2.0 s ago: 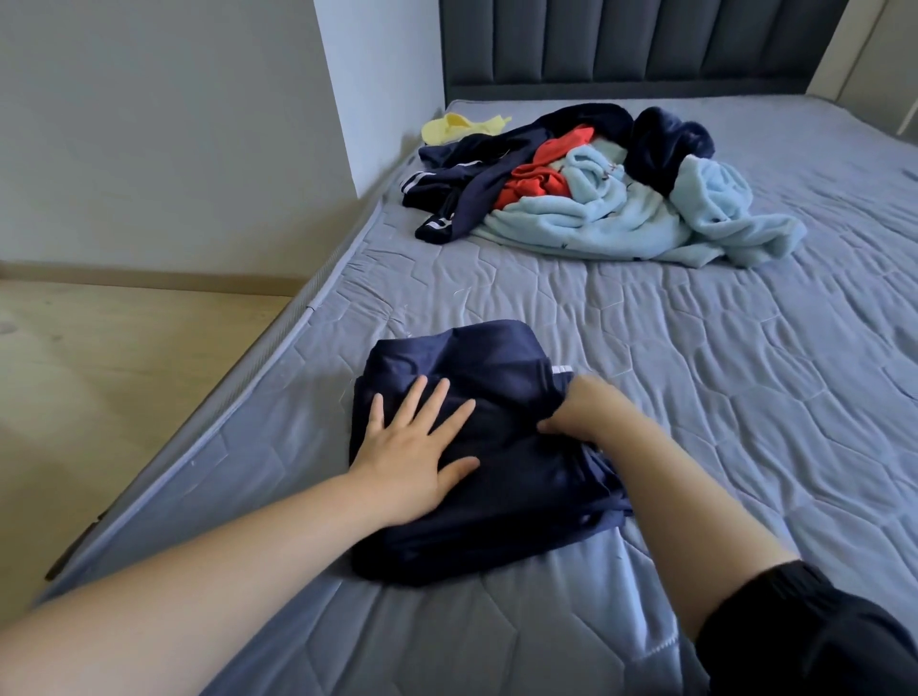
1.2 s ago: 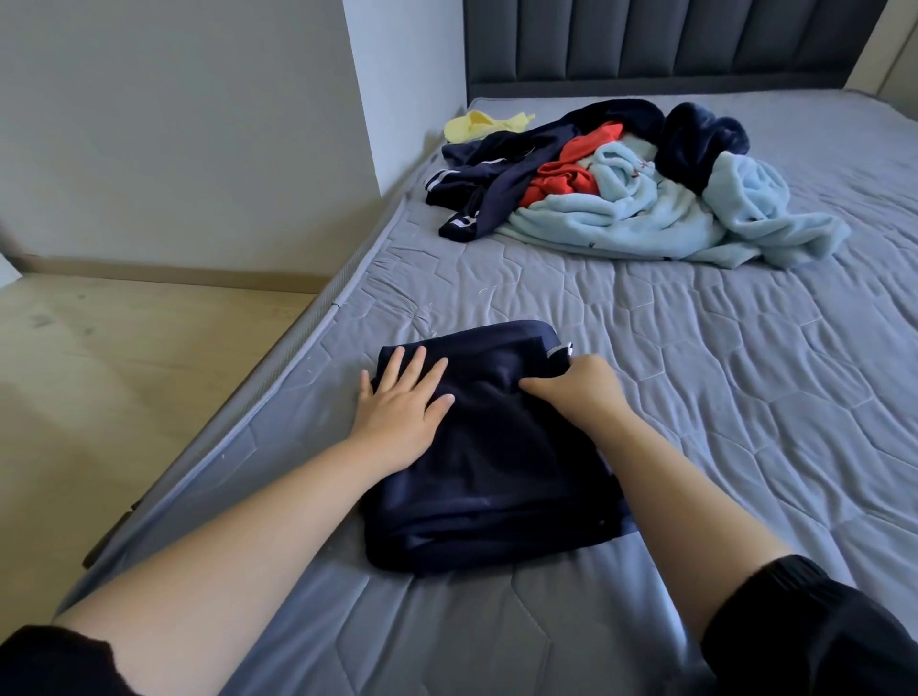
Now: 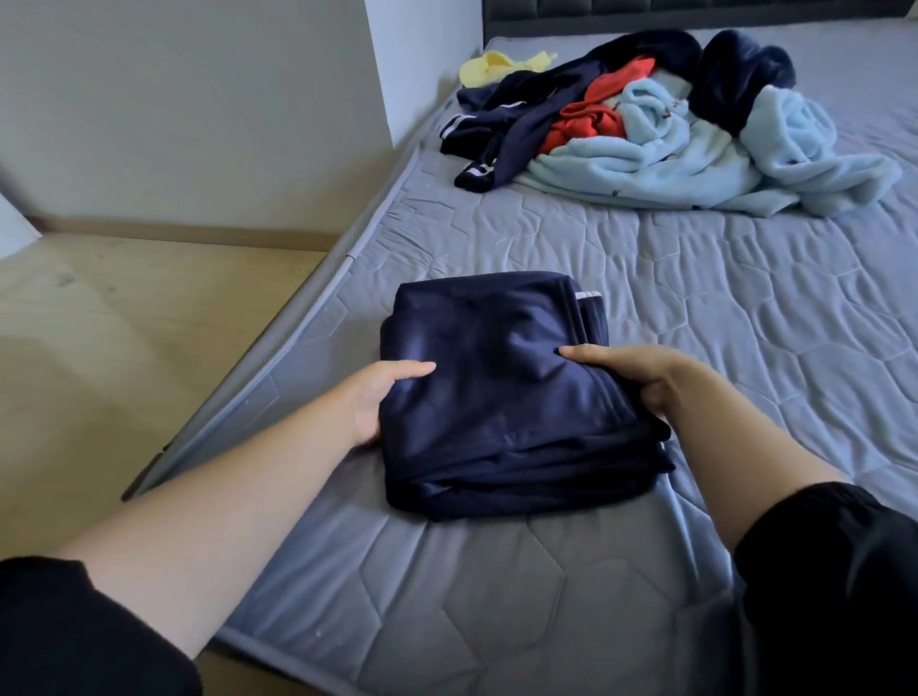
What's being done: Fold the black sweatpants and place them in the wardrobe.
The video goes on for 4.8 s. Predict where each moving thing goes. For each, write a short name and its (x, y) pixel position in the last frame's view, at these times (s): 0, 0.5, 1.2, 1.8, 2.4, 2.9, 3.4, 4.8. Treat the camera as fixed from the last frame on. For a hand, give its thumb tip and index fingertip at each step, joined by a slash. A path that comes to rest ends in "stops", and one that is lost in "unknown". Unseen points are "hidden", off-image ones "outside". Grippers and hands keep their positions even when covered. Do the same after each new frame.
folded black sweatpants: (514, 393) (506, 296) hidden hidden hidden hidden hidden hidden
left hand: (441, 371)/(447, 377) (436, 282)/(444, 286) outside unknown
right hand: (552, 356)/(553, 380) (564, 271)/(566, 283) outside unknown

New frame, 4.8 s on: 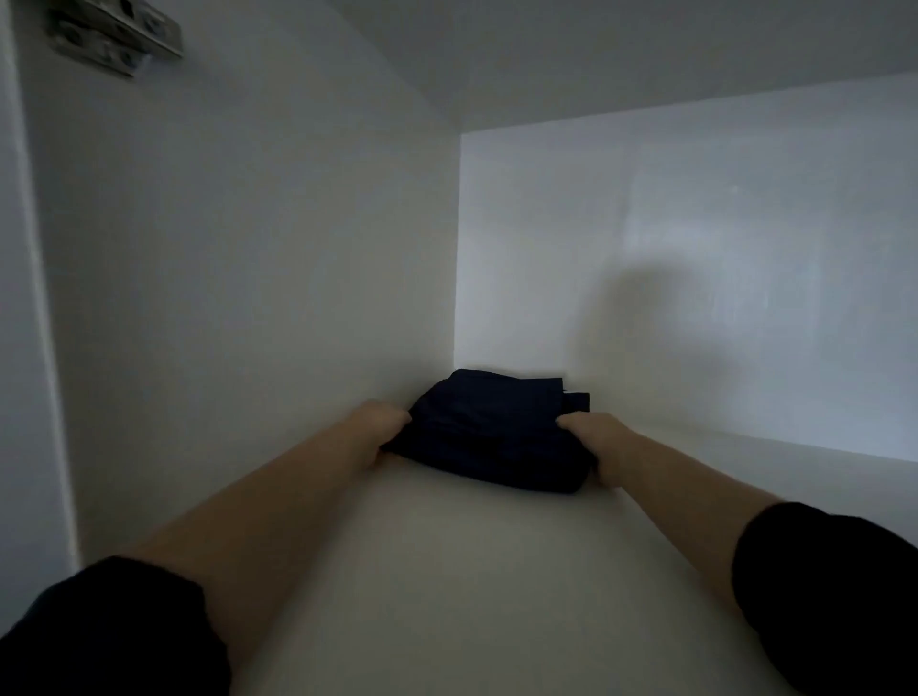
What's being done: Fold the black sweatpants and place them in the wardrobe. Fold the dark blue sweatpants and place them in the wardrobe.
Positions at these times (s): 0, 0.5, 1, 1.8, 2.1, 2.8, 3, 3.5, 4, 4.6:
folded black sweatpants: (495, 429) (485, 413) (475, 412) (396, 483) hidden hidden hidden hidden hidden hidden
left hand: (405, 423)/(407, 429) (454, 434)/(454, 407) (460, 443)/(458, 412) unknown
right hand: (552, 431)/(545, 430) (557, 374)/(590, 339) (515, 423)/(524, 412) unknown

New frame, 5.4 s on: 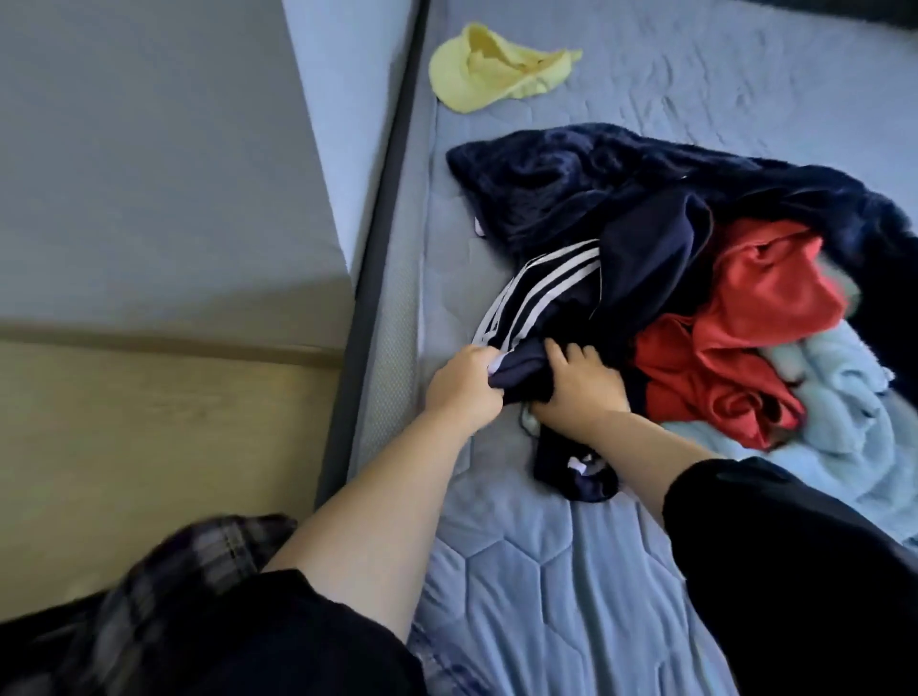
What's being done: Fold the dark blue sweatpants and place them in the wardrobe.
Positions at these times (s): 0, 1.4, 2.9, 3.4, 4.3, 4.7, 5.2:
dark blue sweatpants with white side stripes: (581, 316) (564, 412) hidden hidden hidden hidden hidden
left hand: (491, 386)/(498, 369) (495, 392)/(459, 293) unknown
right hand: (531, 400)/(548, 341) (541, 378)/(537, 396) unknown

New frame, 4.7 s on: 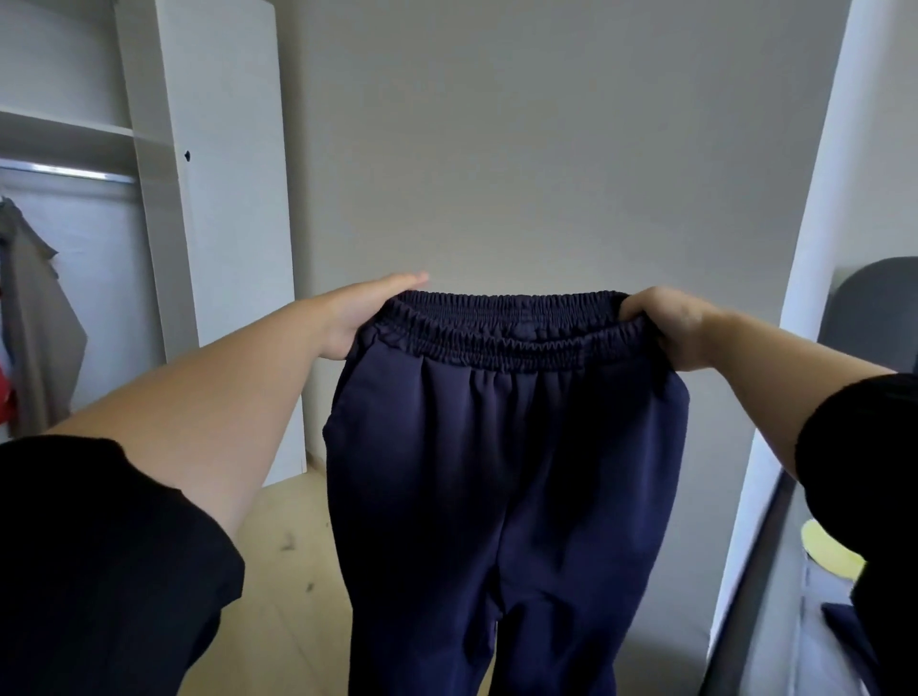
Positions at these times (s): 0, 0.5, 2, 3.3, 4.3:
dark blue sweatpants with white side stripes: (502, 517) (504, 528) (500, 413) outside outside
left hand: (435, 280)/(438, 325) (413, 343)/(417, 339) (510, 246)/(502, 254) unknown
right hand: (619, 329)/(618, 334) (588, 376)/(584, 376) (556, 259)/(528, 251) unknown

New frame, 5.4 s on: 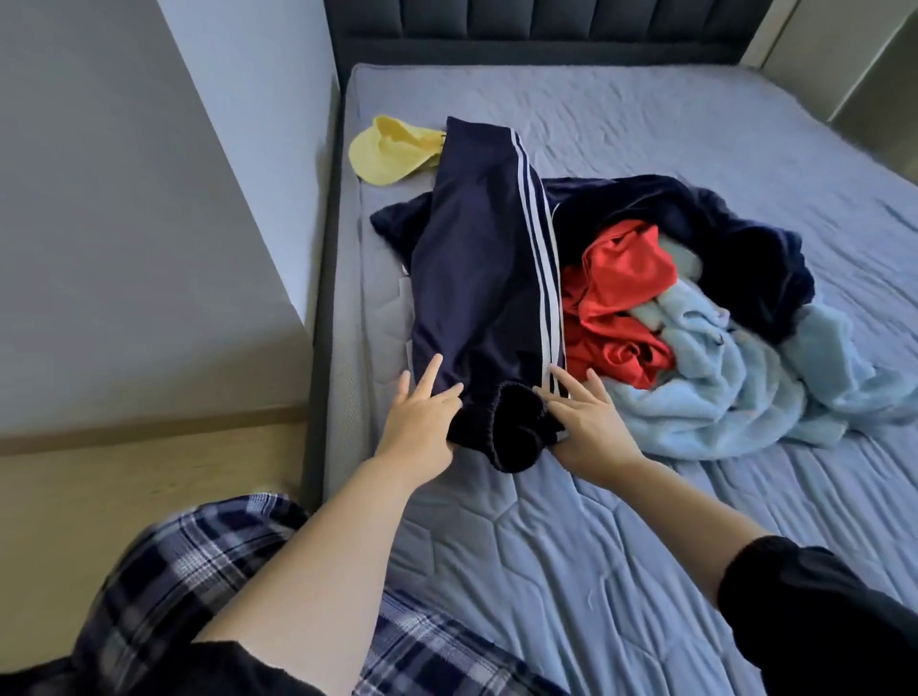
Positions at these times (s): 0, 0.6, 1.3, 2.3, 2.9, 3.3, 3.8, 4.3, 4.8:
dark blue sweatpants with white side stripes: (485, 287) (469, 314) (466, 308) (468, 295) (466, 294) (461, 290) (456, 281) (456, 289) (454, 390)
left hand: (436, 434)/(452, 421) (455, 358)/(453, 351) (456, 378)/(465, 355) (425, 324)/(402, 315) (435, 370)/(413, 391) (433, 381)/(422, 390) (414, 341)/(410, 350) (398, 401)/(397, 324) (381, 380)/(400, 363)
right hand: (559, 443)/(548, 424) (535, 394)/(536, 388) (515, 306)/(526, 332) (506, 308)/(509, 320) (507, 331)/(517, 305) (473, 326)/(487, 288) (485, 396)/(459, 342) (489, 380)/(448, 359) (506, 419)/(473, 408)

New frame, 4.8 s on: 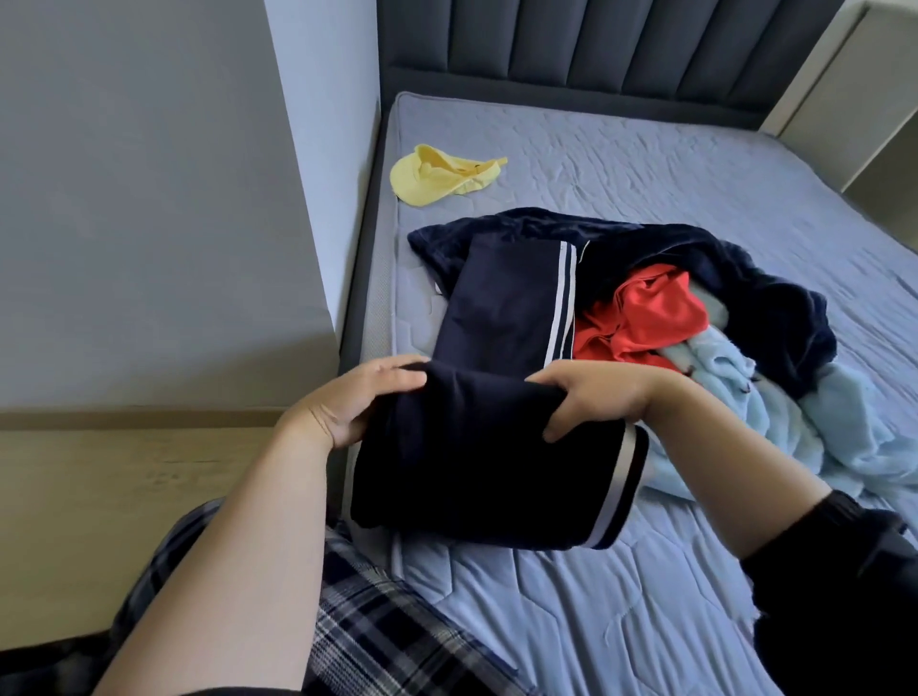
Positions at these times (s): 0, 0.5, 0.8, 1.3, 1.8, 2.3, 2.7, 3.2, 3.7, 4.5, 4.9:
dark blue sweatpants with white side stripes: (499, 409) (497, 387) (500, 385) (504, 386) (500, 388) (499, 392) (500, 394) (495, 384) (494, 382) (492, 383) (500, 380)
left hand: (429, 392)/(449, 377) (449, 397)/(443, 392) (440, 401)/(432, 411) (455, 397)/(456, 420) (427, 408)/(408, 427) (452, 428)/(451, 400) (420, 422)/(404, 385) (417, 493)/(387, 505) (383, 448)/(377, 444) (356, 484)/(349, 479) (427, 468)/(445, 416)
right hand: (546, 442)/(518, 428) (522, 376)/(527, 364) (559, 367)/(560, 383) (554, 434)/(541, 439) (552, 432)/(553, 459) (520, 430)/(524, 395) (529, 428)/(540, 392) (475, 440)/(474, 416) (491, 427)/(482, 410) (487, 496)/(454, 442) (532, 550)/(497, 469)

